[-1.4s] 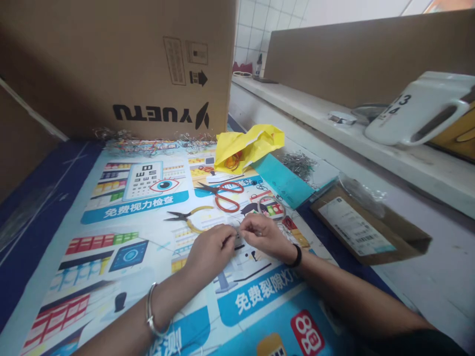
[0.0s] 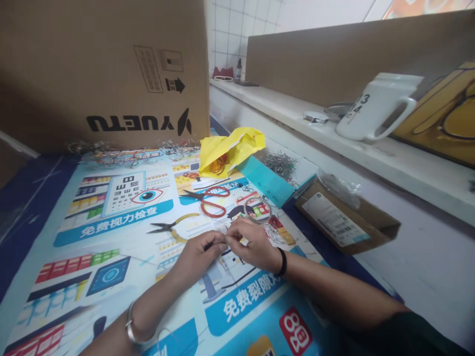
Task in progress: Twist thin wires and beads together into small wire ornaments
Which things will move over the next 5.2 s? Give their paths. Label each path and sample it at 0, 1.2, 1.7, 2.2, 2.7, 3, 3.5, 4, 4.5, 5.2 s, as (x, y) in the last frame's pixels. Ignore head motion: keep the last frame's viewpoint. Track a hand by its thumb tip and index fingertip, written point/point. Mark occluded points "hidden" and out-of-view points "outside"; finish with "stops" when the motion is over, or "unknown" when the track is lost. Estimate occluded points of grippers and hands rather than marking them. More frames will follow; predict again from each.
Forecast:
thin twisted wire ornament: (226, 238) (228, 239) (228, 238) (225, 239) (223, 237) (222, 236) (220, 233) (205, 226) (154, 207) (119, 329)
left hand: (225, 244)/(227, 247) (224, 245)/(227, 243) (224, 243)/(227, 242) (224, 242)/(228, 248) (220, 241)/(226, 246) (220, 241)/(223, 247) (218, 238)/(219, 245) (198, 225)/(199, 229) (153, 202)/(156, 205) (67, 347)/(83, 345)
right hand: (229, 238)/(229, 244) (252, 209)/(254, 214) (259, 206)/(259, 210) (230, 229)/(232, 234) (227, 232)/(226, 236) (224, 233)/(223, 237) (223, 231)/(223, 236) (224, 251)/(224, 254) (182, 338)/(180, 344) (182, 339)/(174, 348)

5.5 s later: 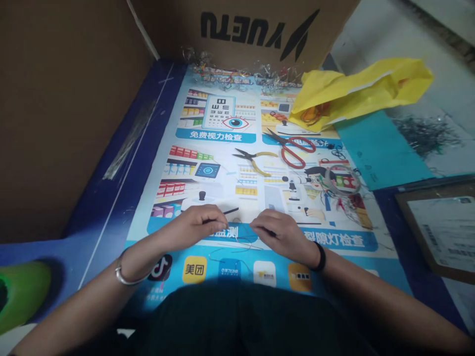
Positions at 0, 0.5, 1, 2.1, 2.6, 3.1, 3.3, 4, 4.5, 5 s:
thin twisted wire ornament: (237, 224) (241, 225) (241, 227) (242, 227) (243, 227) (245, 236) (245, 238) (256, 224) (264, 210) (248, 207)
left hand: (225, 224)/(229, 231) (229, 236)/(233, 238) (230, 235)/(231, 237) (231, 239)/(227, 241) (233, 239)/(229, 241) (238, 233)/(236, 240) (240, 234)/(238, 241) (244, 229)/(250, 221) (254, 210)/(256, 210) (245, 204)/(244, 206)
right hand: (255, 228)/(249, 229) (254, 228)/(248, 229) (254, 228)/(248, 230) (254, 229)/(249, 229) (254, 229)/(249, 230) (252, 243)/(248, 238) (253, 243)/(248, 242) (269, 231)/(267, 234) (306, 194)/(301, 196) (336, 179)/(337, 185)

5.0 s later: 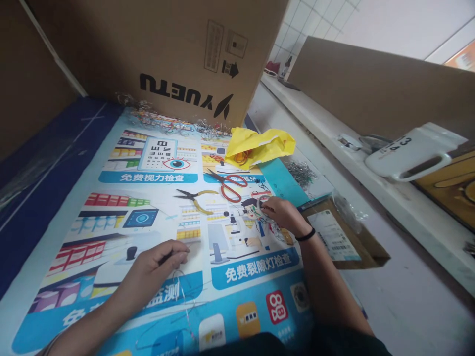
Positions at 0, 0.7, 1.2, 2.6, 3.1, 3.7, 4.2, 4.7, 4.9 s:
thin twisted wire ornament: (189, 253) (190, 255) (190, 257) (203, 252) (204, 251) (205, 252) stops
left hand: (185, 252)/(186, 253) (186, 255)/(189, 256) (180, 261)/(179, 271) (188, 264)/(199, 255) (186, 265)/(198, 257) (184, 268)/(195, 265) (183, 268)/(192, 269) (187, 269)/(189, 275) (187, 269)/(189, 275)
right hand: (264, 208)/(265, 212) (265, 206)/(267, 211) (231, 238)/(229, 243) (210, 251)/(207, 257) (210, 250)/(208, 257) (210, 251)/(208, 258) (210, 251)/(208, 257) (210, 253)/(208, 260) (209, 256)/(209, 263)

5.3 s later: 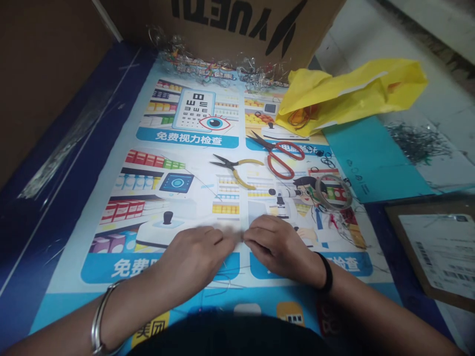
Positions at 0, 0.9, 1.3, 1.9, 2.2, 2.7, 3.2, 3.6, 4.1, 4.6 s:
thin twisted wire ornament: (242, 236) (242, 236) (242, 236) (230, 237) (221, 239) (211, 269) stops
left hand: (222, 247)/(226, 250) (221, 248)/(226, 254) (223, 249)/(228, 252) (213, 245)/(217, 248) (203, 252)/(203, 260) (167, 301)/(173, 309) (165, 304)/(176, 306) (168, 303)/(178, 306) (168, 303)/(178, 306) (175, 302)/(180, 301)

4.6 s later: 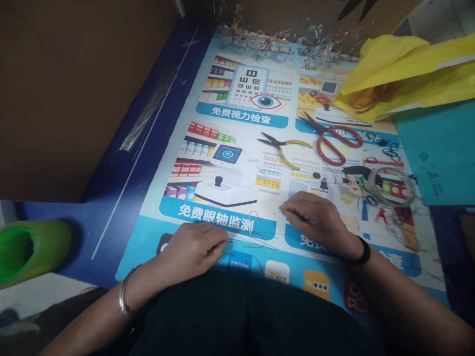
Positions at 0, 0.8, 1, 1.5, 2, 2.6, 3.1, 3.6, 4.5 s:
thin twisted wire ornament: (252, 226) (239, 218) (237, 221) (214, 221) (267, 206) (280, 206) stops
left hand: (224, 243)/(226, 244) (210, 229)/(210, 228) (210, 232)/(218, 224) (153, 232)/(157, 231) (250, 206)/(254, 211) (264, 205)/(265, 209) (265, 206)/(271, 205) (263, 208)/(275, 202) (262, 211)/(268, 211)

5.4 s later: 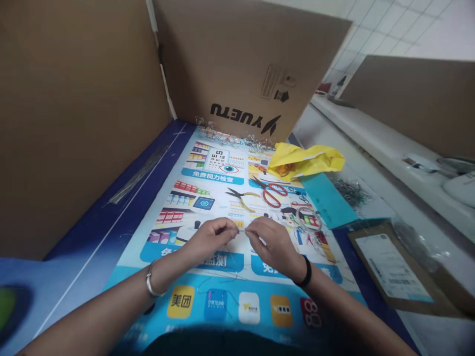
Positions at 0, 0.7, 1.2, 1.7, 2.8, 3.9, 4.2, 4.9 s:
thin twisted wire ornament: (241, 230) (236, 210) (226, 215) (233, 207) (227, 205) (228, 201) (231, 202) (238, 208)
left hand: (238, 229)/(238, 235) (228, 216)/(231, 222) (225, 214)/(227, 221) (224, 212)/(227, 206) (210, 198)/(215, 199) (211, 200)/(213, 200) (218, 206)/(219, 204) (224, 215)/(227, 212)
right hand: (250, 232)/(245, 235) (247, 195)/(245, 200) (230, 207)/(228, 213) (238, 201)/(241, 210) (238, 199)/(234, 199) (245, 192)/(243, 191) (249, 191)/(246, 188) (252, 194)/(248, 190)

